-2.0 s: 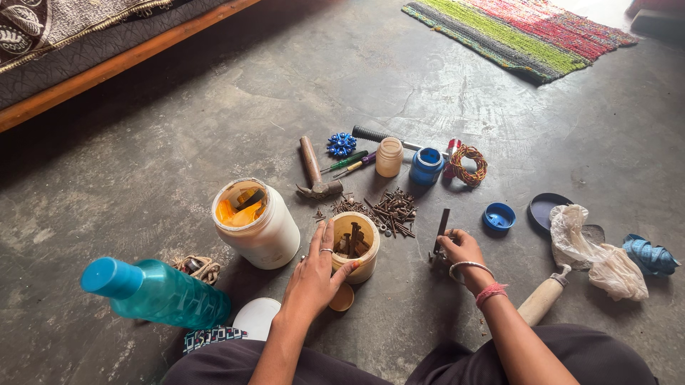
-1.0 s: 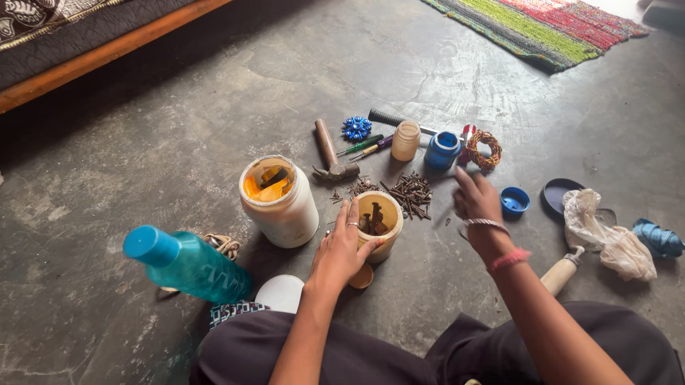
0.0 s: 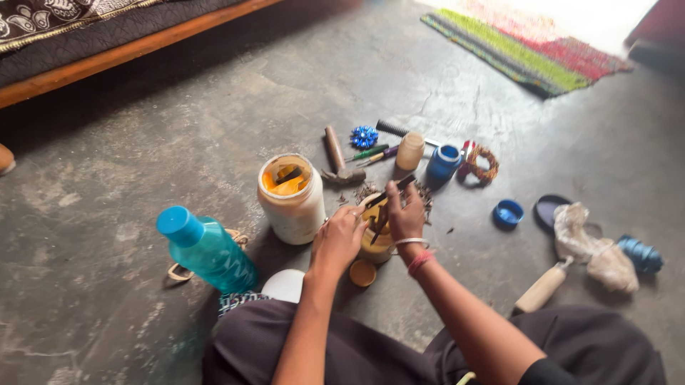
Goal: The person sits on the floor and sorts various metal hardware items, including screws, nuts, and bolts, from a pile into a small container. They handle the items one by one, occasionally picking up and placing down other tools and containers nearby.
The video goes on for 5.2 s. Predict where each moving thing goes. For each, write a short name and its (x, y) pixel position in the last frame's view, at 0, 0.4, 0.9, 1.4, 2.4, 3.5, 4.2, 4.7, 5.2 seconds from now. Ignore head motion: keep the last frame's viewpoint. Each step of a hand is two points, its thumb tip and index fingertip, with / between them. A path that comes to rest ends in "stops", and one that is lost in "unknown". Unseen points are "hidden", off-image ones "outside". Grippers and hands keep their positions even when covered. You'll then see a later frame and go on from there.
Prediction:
dark metal strip and bolts bunch: (384, 200) (383, 204) (378, 218) (379, 200) (375, 214) stops
long metal nail: (378, 231) (378, 234) (379, 234) (371, 194) (337, 188) (337, 188) (335, 189) (336, 191) (359, 194)
left hand: (365, 223)/(363, 208) (364, 224)/(361, 207) (369, 220)/(361, 204) (375, 205)/(378, 195) (341, 197)/(353, 192) (341, 201)/(354, 196) (341, 202)/(354, 197) (342, 201)/(353, 197) (355, 201)/(366, 203)
right hand: (391, 184)/(391, 190) (389, 185)/(387, 190) (395, 180)/(385, 181) (409, 168)/(383, 175) (390, 201)/(382, 188) (387, 188)/(378, 179) (382, 190)/(379, 180) (368, 203)/(371, 185) (373, 196)/(372, 182)

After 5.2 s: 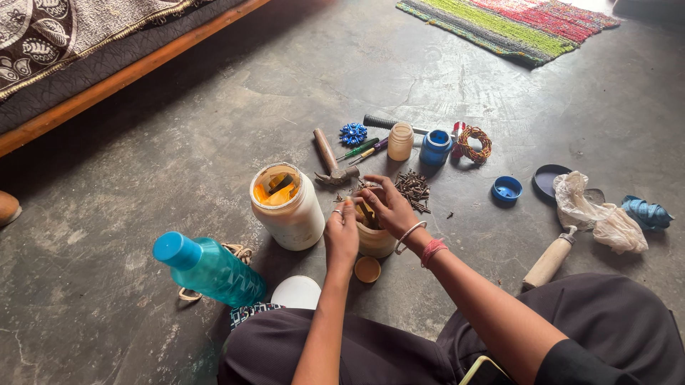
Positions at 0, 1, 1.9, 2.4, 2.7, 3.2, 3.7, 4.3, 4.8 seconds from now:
long metal nail: (353, 194) (377, 204) (380, 204) (377, 206) hidden hidden hidden hidden hidden
left hand: (349, 201)/(361, 201) (372, 208)/(369, 206) (356, 203)/(357, 202) (349, 202)/(353, 199) (346, 203)/(351, 199) (347, 203)/(350, 200) (348, 203)/(350, 201) (344, 201)/(346, 199) (357, 201)/(352, 200)
right hand: (367, 194)/(365, 180) (392, 180)/(391, 174) (389, 184)/(390, 169) (382, 194)/(385, 179) (377, 199)/(373, 184) (373, 207)/(367, 189) (385, 204)/(380, 187) (460, 218)/(463, 208) (444, 221)/(450, 216)

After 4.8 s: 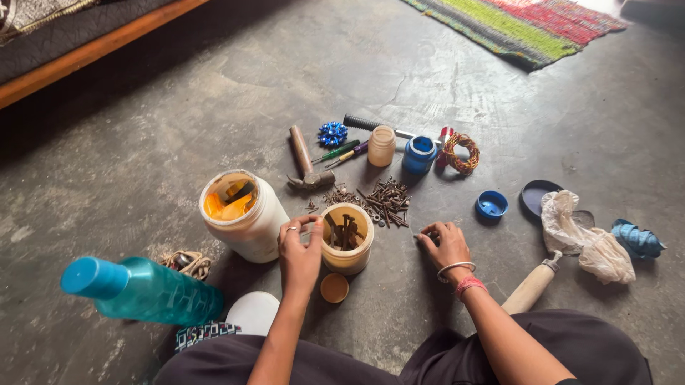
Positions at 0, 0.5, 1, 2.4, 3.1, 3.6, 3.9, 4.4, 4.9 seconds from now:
wide beige plastic jar: (347, 238) (343, 241) (298, 255) (281, 231) (395, 240) (459, 184) (464, 191) (464, 183) (479, 178)
left hand: (319, 222)/(315, 219) (322, 245)/(318, 219) (273, 250)/(272, 226) (246, 246)/(240, 211) (371, 234)/(374, 194) (332, 232)/(329, 219) (342, 235)/(340, 223) (350, 240)/(350, 230) (342, 247)/(343, 233)
right hand: (420, 238)/(426, 233) (417, 240)/(422, 234) (417, 239)/(423, 228) (324, 322)/(313, 273) (385, 283)/(417, 199) (435, 197)/(492, 154) (452, 207)/(493, 156) (451, 199)/(468, 148) (564, 180)/(596, 154)

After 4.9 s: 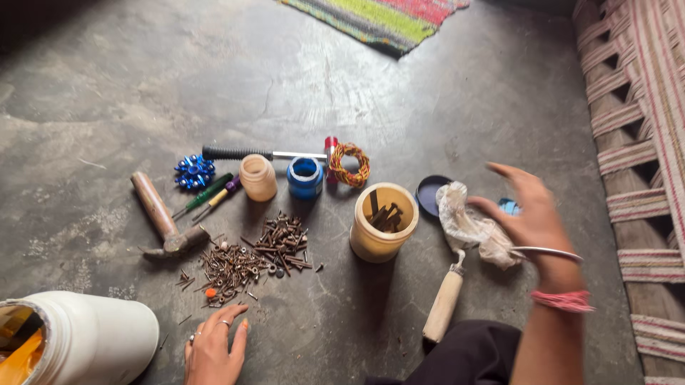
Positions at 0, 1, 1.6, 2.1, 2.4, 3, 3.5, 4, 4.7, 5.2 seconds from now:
crumpled whitish plastic bag: (497, 243) (522, 205) (509, 206) (513, 161) (479, 205) (449, 191) (501, 160) (417, 231) (405, 267) (440, 207)
blue twine spool: (510, 207) (510, 207) (510, 207) (510, 207) (510, 207) (469, 165) (506, 136) (413, 184) (392, 223) (393, 217)
left hand: (244, 328)/(243, 308) (250, 322)/(245, 299) (249, 322)/(244, 300) (255, 320)/(248, 298) (255, 322)/(248, 300) (252, 319)/(247, 297) (252, 321)/(247, 299) (285, 360)/(244, 321) (315, 359)/(236, 311) (325, 356)/(234, 305)
right hand: (472, 205)/(495, 168) (514, 207)/(540, 204) (509, 196)/(537, 198) (514, 153)/(534, 150) (484, 187)/(488, 188) (458, 173)/(466, 168) (508, 143)/(516, 142) (413, 208)/(413, 202) (392, 249)/(390, 220) (446, 184)/(441, 184)

